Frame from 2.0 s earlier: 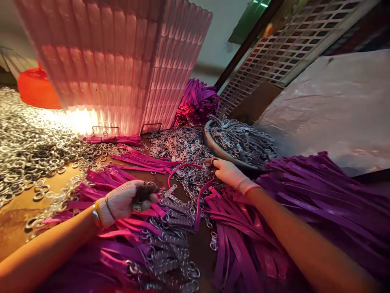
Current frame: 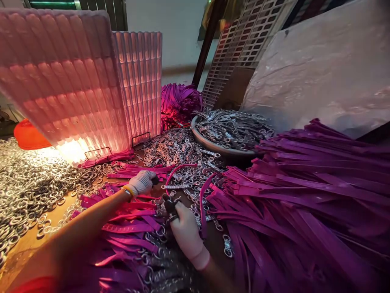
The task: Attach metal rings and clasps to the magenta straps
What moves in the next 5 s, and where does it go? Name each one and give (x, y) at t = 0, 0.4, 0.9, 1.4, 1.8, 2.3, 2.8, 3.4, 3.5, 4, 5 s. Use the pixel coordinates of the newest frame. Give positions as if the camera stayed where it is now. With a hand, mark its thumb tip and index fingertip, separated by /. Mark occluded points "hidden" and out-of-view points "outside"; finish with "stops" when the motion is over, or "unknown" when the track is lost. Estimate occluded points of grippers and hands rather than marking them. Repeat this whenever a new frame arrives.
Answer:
handful of metal rings: hidden hidden hidden hidden hidden hidden hidden (116, 221) (119, 217) (126, 237) hidden
metal clasp: (170, 199) (168, 200) (150, 187) (144, 193) (143, 197) (138, 210) hidden hidden hidden hidden hidden
magenta strap: (143, 175) (144, 177) (120, 195) (117, 204) (116, 210) (113, 220) (127, 209) hidden hidden hidden hidden
metal clasp: hidden hidden hidden hidden hidden hidden hidden (172, 191) (158, 198) (152, 220) (169, 207)
left hand: (154, 185)/(158, 186) (157, 181)/(158, 180) (142, 186)/(137, 193) (134, 194)/(129, 204) (132, 209)/(135, 213) (130, 216)/(132, 222) (98, 199)/(106, 200) (126, 212)/(126, 209) (129, 214)/(128, 211) (135, 231)/(137, 205) (164, 204)/(170, 196)
right hand: (173, 214)/(166, 213) (169, 214)/(158, 205) (157, 198)/(151, 197) (150, 205)/(145, 204) (148, 209)/(143, 208) (143, 219)/(142, 215) (171, 207)/(168, 207) (178, 191)/(170, 188) (161, 204)/(150, 197) (150, 232)/(139, 216) (169, 218)/(165, 223)

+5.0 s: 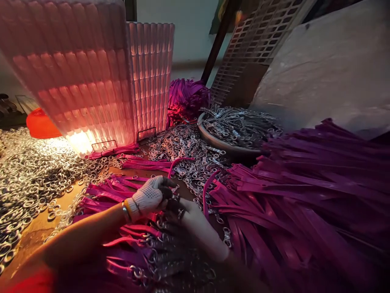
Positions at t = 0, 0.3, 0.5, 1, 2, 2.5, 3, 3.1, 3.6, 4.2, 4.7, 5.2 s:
handful of metal rings: hidden hidden hidden hidden hidden hidden hidden hidden (135, 202) (135, 208) (151, 207) hidden
curved magenta strap: (179, 160) (179, 160) (179, 160) (179, 160) (179, 160) (175, 159) (225, 201) (224, 201) hidden hidden hidden hidden
metal clasp: (174, 197) (198, 191) (184, 188) (154, 190) (145, 197) hidden hidden hidden hidden hidden hidden hidden
magenta strap: hidden (143, 178) (135, 180) (125, 199) (124, 202) hidden hidden hidden hidden hidden hidden hidden
metal clasp: hidden hidden hidden hidden hidden hidden hidden hidden (212, 153) (150, 201) (162, 203) (174, 195)
left hand: (169, 194)/(174, 187) (165, 184)/(167, 181) (158, 184)/(161, 185) (145, 187)/(143, 195) (137, 204)/(141, 208) (127, 197)/(133, 195) (122, 183)/(124, 174) (130, 185)/(133, 177) (141, 196)/(146, 190) (143, 206)/(140, 180) (161, 197)/(162, 188) (171, 166)/(174, 165)
right hand: (173, 206)/(169, 212) (194, 191)/(189, 194) (183, 194)/(174, 188) (158, 200)/(153, 199) (147, 206)/(148, 204) (170, 179)/(167, 179) (214, 181)/(218, 181) (218, 165)/(224, 164) (215, 160)/(207, 162) (140, 215)/(131, 209) (157, 216)/(162, 216) (176, 202)/(167, 198)

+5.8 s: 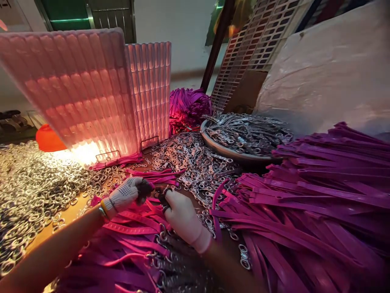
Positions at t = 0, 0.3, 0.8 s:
metal clasp: (163, 193) (155, 200) (153, 205)
magenta strap: (129, 193) (128, 208) (129, 216)
left hand: (152, 188)/(149, 195) (149, 201)/(143, 211) (141, 217)/(145, 220)
right hand: (170, 205)/(161, 201) (160, 209)/(158, 211) (160, 218)/(155, 216)

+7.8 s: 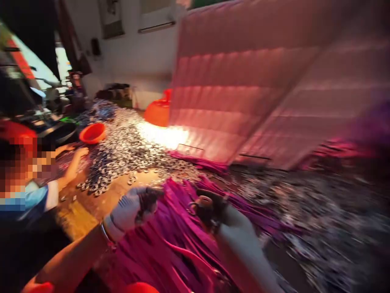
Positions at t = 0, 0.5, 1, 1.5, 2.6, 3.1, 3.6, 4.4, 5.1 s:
handful of metal rings: (145, 208) (212, 224) hidden hidden hidden hidden hidden (225, 205) hidden
metal clasp: (204, 203) (248, 217) (230, 226) (263, 239) (265, 270) (244, 267) (254, 266) (273, 233) (241, 220)
magenta strap: hidden hidden hidden hidden hidden hidden (249, 192) (218, 196) (201, 206)
left hand: (153, 189)/(158, 192) (232, 219)/(224, 222) (225, 232)/(213, 232) (234, 241)/(222, 240) (216, 256)/(219, 260) (237, 262)/(227, 262) (282, 212)/(279, 212) (251, 205)/(236, 209) (219, 217)/(220, 227)
right hand: (202, 205)/(202, 195) (242, 220)/(235, 212) (225, 237)/(210, 214) (239, 248)/(224, 233) (263, 292)/(236, 258) (236, 280)/(237, 281) (256, 285)/(245, 267) (270, 248)/(251, 231) (244, 244)/(234, 231)

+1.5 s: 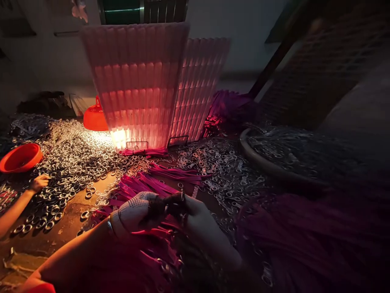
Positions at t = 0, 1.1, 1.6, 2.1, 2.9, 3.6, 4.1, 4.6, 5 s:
handful of metal rings: hidden hidden hidden hidden (161, 185) hidden hidden (153, 190) (164, 195)
metal clasp: (180, 197) (192, 217) (179, 223) (189, 218) (190, 189) (174, 191) (176, 196) hidden hidden
magenta strap: hidden hidden hidden (178, 168) (155, 180) (149, 194) (160, 191) hidden hidden
left hand: (166, 209)/(162, 212) (166, 227)/(168, 229) (173, 222)/(169, 227) (196, 173)/(195, 174) (174, 177)/(169, 184) (161, 196)/(165, 202) (153, 192)/(155, 193) (166, 173)/(170, 184) (178, 186)/(174, 196)
right hand: (170, 211)/(161, 206) (193, 233)/(176, 220) (179, 236)/(179, 236) (192, 231)/(185, 223) (190, 201)/(179, 195) (179, 207)/(173, 201) (180, 210)/(178, 204) (258, 182)/(255, 184) (256, 181)/(251, 179)

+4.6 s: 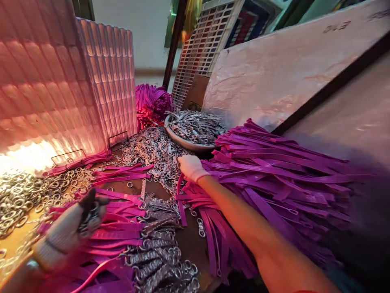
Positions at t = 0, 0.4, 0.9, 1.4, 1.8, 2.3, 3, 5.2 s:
handful of metal rings: (90, 220) (103, 222) (95, 235) (103, 238) (110, 233) (107, 227) (103, 218) (108, 214)
metal clasp: hidden (178, 159) (121, 215) (130, 212) (130, 221) (143, 209) (125, 202) hidden
left hand: (103, 191)/(111, 201) (117, 203)/(116, 215) (110, 214)/(106, 232) (114, 232)/(112, 241) (119, 220)/(117, 227) unknown
right hand: (182, 164)/(181, 166) (181, 163)/(178, 162) (122, 220)/(111, 216) (130, 231)/(115, 220) (133, 231)/(133, 231) (144, 221)/(137, 219) (133, 213)/(125, 212) unknown

